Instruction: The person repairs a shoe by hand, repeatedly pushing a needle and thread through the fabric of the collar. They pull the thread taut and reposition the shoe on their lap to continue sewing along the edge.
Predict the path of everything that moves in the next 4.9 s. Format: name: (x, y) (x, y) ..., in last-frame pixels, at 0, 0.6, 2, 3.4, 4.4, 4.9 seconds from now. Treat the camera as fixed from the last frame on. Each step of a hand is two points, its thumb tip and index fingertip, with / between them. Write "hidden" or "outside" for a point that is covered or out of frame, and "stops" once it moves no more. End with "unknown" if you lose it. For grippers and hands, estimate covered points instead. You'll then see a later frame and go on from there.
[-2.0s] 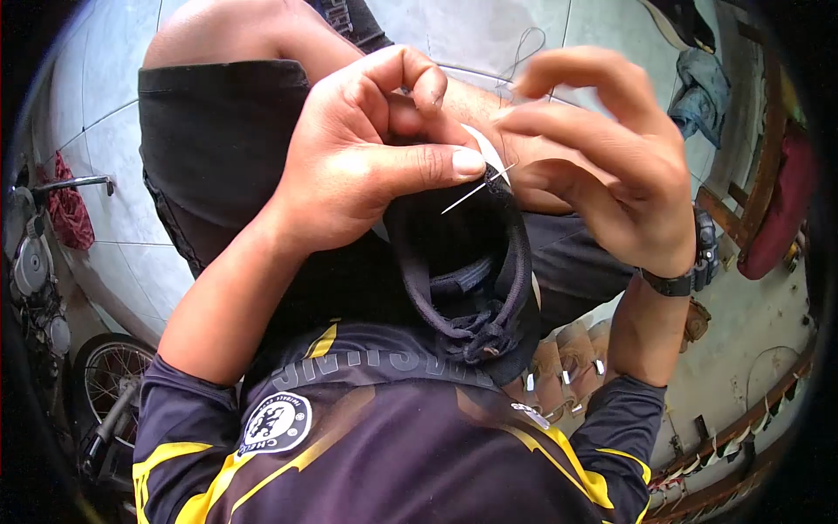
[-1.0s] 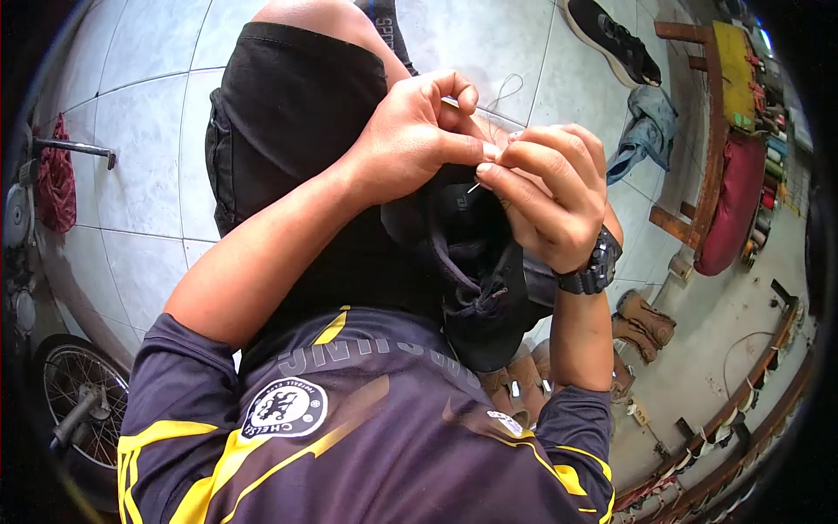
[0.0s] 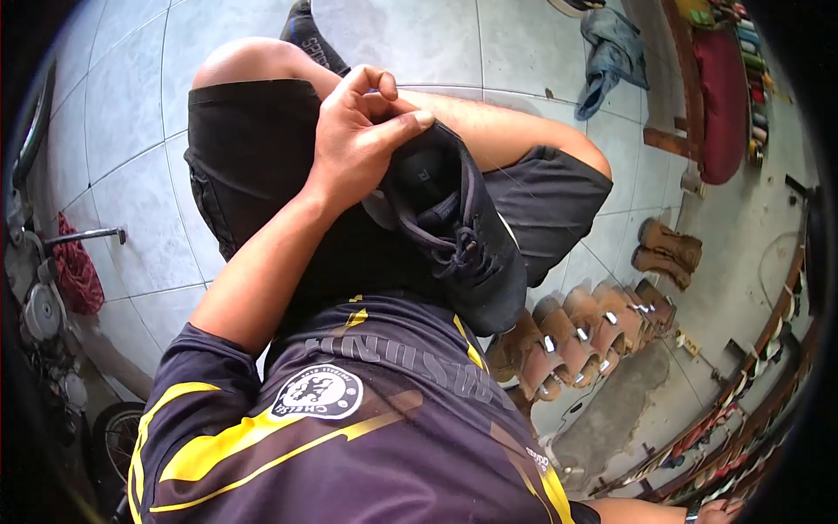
black sneaker with white sole: (456, 225) (452, 227) (451, 146) (440, 147) (454, 147) (450, 150)
left hand: (423, 115)/(394, 100) (421, 126)/(393, 109) (416, 124)/(403, 101) (416, 131)/(406, 103) (430, 138)/(429, 117) (424, 137)/(421, 115)
right hand: (498, 154)/(497, 150) (409, 104)/(404, 105) (476, 127)/(468, 107) (475, 112)/(463, 89) (472, 134)/(473, 120) (469, 145)/(470, 124)

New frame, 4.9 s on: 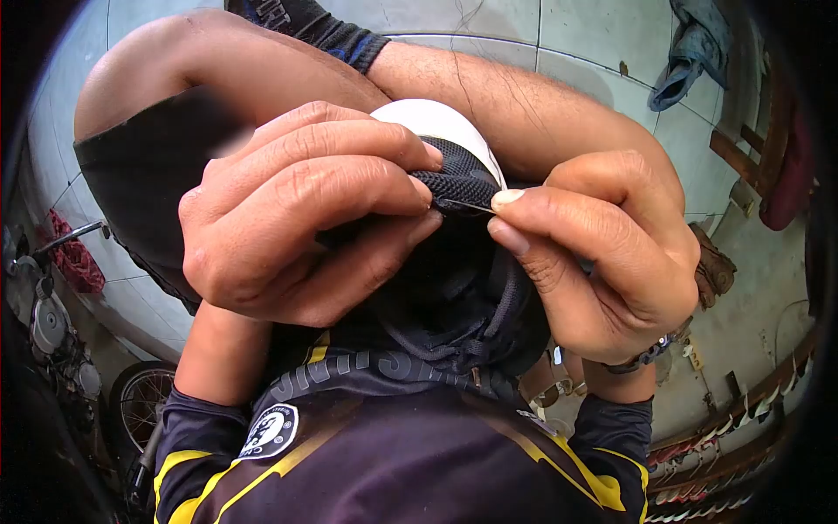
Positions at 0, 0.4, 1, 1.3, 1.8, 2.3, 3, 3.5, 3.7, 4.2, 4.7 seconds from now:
black sneaker with white sole: (458, 269) (450, 268) (446, 268) (447, 267) (444, 266) (444, 269) (432, 265) (419, 265) (415, 265) (413, 263) (428, 263)
sewing needle with black thread: (475, 207) (470, 209) (471, 216) (469, 214) (466, 205) (468, 195) (471, 182) (453, 171) (446, 170) (456, 172) (447, 175)
left hand: (415, 209)/(403, 182) (418, 206)/(395, 189) (412, 209)/(395, 191) (410, 209)/(393, 192) (409, 190)/(415, 158) (390, 182)/(401, 144) (397, 166)/(391, 96) (396, 160)/(349, 78) (389, 160)/(332, 93) (406, 168)/(353, 83) (397, 166)/(356, 99)
right hand: (505, 225)/(516, 206) (500, 230)/(501, 210) (495, 236)/(505, 213) (487, 238)/(462, 213) (502, 224)/(505, 203) (501, 207)/(518, 183) (520, 239)/(516, 177) (530, 263)/(498, 138) (515, 216)/(491, 135) (518, 182)/(502, 134) (515, 178)/(477, 145)

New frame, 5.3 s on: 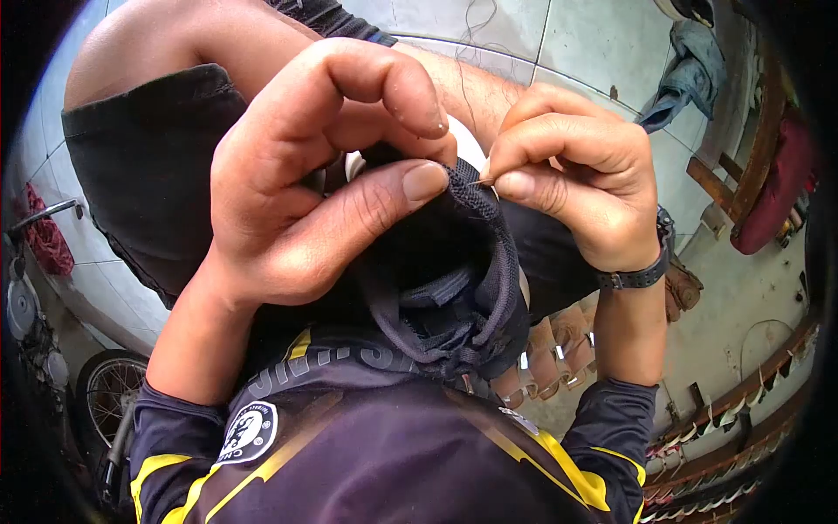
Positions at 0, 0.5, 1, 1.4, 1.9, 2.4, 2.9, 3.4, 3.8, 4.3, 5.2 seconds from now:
black sneaker with white sole: (448, 269) (444, 267) (432, 266) (433, 267) (436, 268) (427, 270) (424, 272) (424, 271) (420, 271) (427, 269) (432, 272)
sewing needle with black thread: (481, 182) (497, 171) (475, 189) (471, 191) (471, 190) (467, 193) (467, 196) (472, 199) (467, 195) (473, 186) (469, 185)
left hand: (429, 177)/(402, 102) (423, 176)/(404, 104) (417, 181)/(397, 100) (422, 181)/(399, 98) (399, 182)/(377, 90) (414, 191)/(393, 91) (417, 184)/(400, 99) (421, 185)/(403, 99) (420, 185)/(395, 98) (420, 185)/(399, 112) (425, 178)/(421, 153)
right hand: (495, 196)/(491, 175) (523, 181)/(523, 160) (535, 213)/(520, 166) (521, 255)/(529, 175) (532, 242)/(535, 170) (512, 250)/(528, 174) (520, 251)/(534, 185) (521, 248)/(535, 184) (519, 223)/(536, 180) (494, 192)/(494, 178) (489, 192)/(482, 174)

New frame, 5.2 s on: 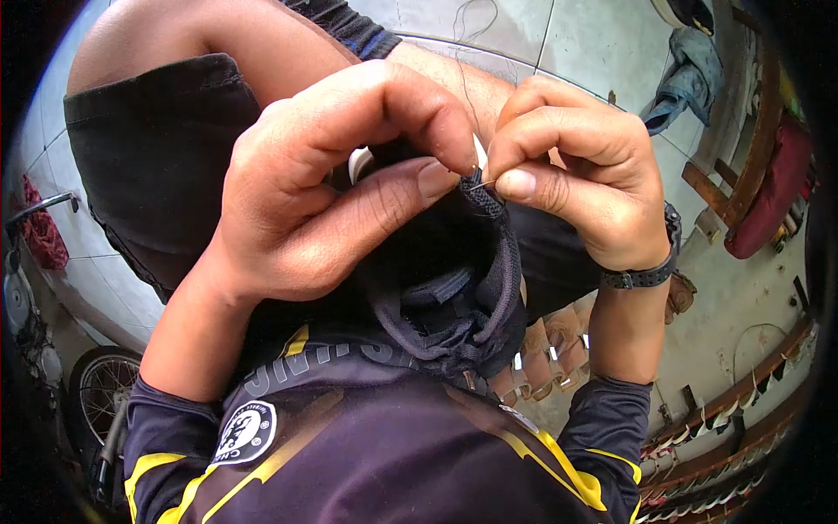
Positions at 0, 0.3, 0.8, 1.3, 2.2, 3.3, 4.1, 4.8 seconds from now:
black sneaker with white sole: (448, 269) (449, 269) (436, 273) (443, 288) (449, 309) (426, 360) (395, 382) (402, 385)
sewing needle with black thread: (482, 185) (481, 188) (471, 197) (487, 196) (471, 207) (422, 267) (377, 324) (355, 333)
left hand: (441, 177)/(441, 152) (442, 178)/(441, 143) (434, 186)/(413, 117) (459, 188)/(435, 100) (463, 196)/(440, 103) (456, 215)/(441, 93) (386, 257)/(379, 172) (395, 242)/(371, 172)
right hand: (500, 192)/(495, 175) (498, 193)/(498, 177) (483, 203)/(484, 188) (519, 205)/(524, 185) (528, 203)/(545, 190) (476, 277)/(490, 268) (411, 319)/(389, 318) (396, 331)/(369, 325)

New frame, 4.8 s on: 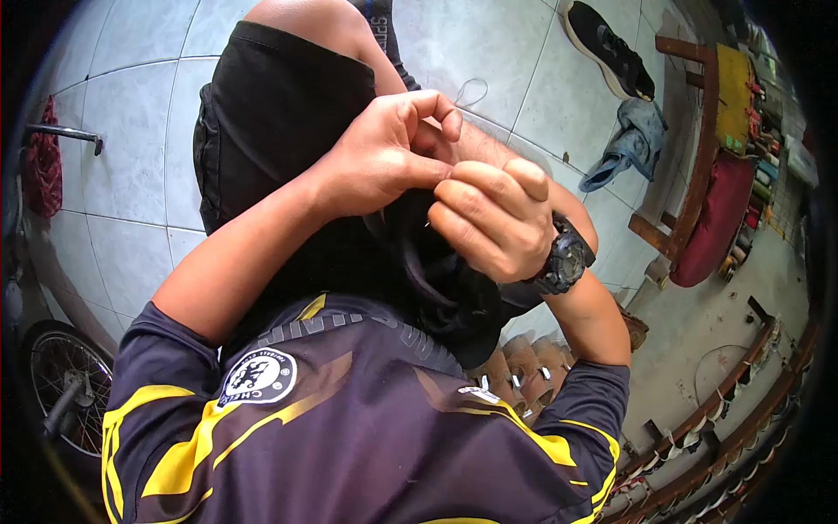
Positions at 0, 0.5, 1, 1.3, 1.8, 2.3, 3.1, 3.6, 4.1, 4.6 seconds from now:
black sneaker with white sole: (445, 275) (458, 268) (457, 288) (450, 296) (471, 278) (492, 260) (498, 234) (491, 230) (490, 224) (489, 222)
sewing needle with black thread: (428, 224) (746, 374) hidden hidden hidden hidden (523, 197) (507, 193) stops
right hand: (450, 227)/(444, 210) (719, 375)/(714, 369) unknown

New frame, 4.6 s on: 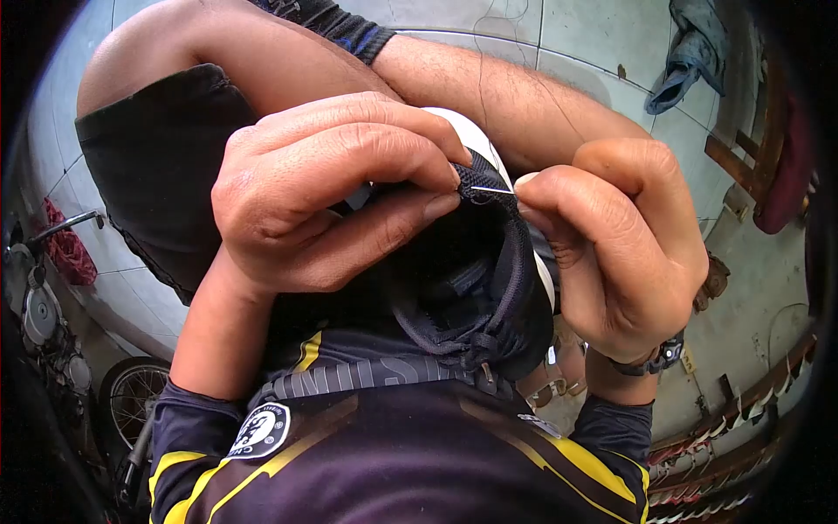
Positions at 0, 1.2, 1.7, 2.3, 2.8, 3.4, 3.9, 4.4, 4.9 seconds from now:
black sneaker with white sole: (471, 262) (429, 271) (422, 276) (429, 299) (407, 289) (436, 332) (421, 327) (451, 415) (430, 474)
sewing needle with black thread: (492, 190) (450, 194) (433, 205) (458, 191) (421, 210) (426, 220) (391, 230) (404, 328) hidden
left hand: (430, 198)/(428, 178) (404, 195)/(398, 103) (401, 192)/(374, 116) (412, 191)/(396, 86) (413, 195)/(380, 96) (416, 210)/(371, 105) (403, 197)/(343, 134) (411, 272)/(326, 157) (412, 415)/(347, 380)
right hand: (535, 202)/(542, 180) (486, 188)/(482, 178) (469, 186)/(463, 183) (521, 182)/(511, 162) (494, 183)/(470, 175) (525, 201)/(492, 198) (475, 198)/(439, 195) (464, 346)/(466, 336) (465, 410)/(440, 427)

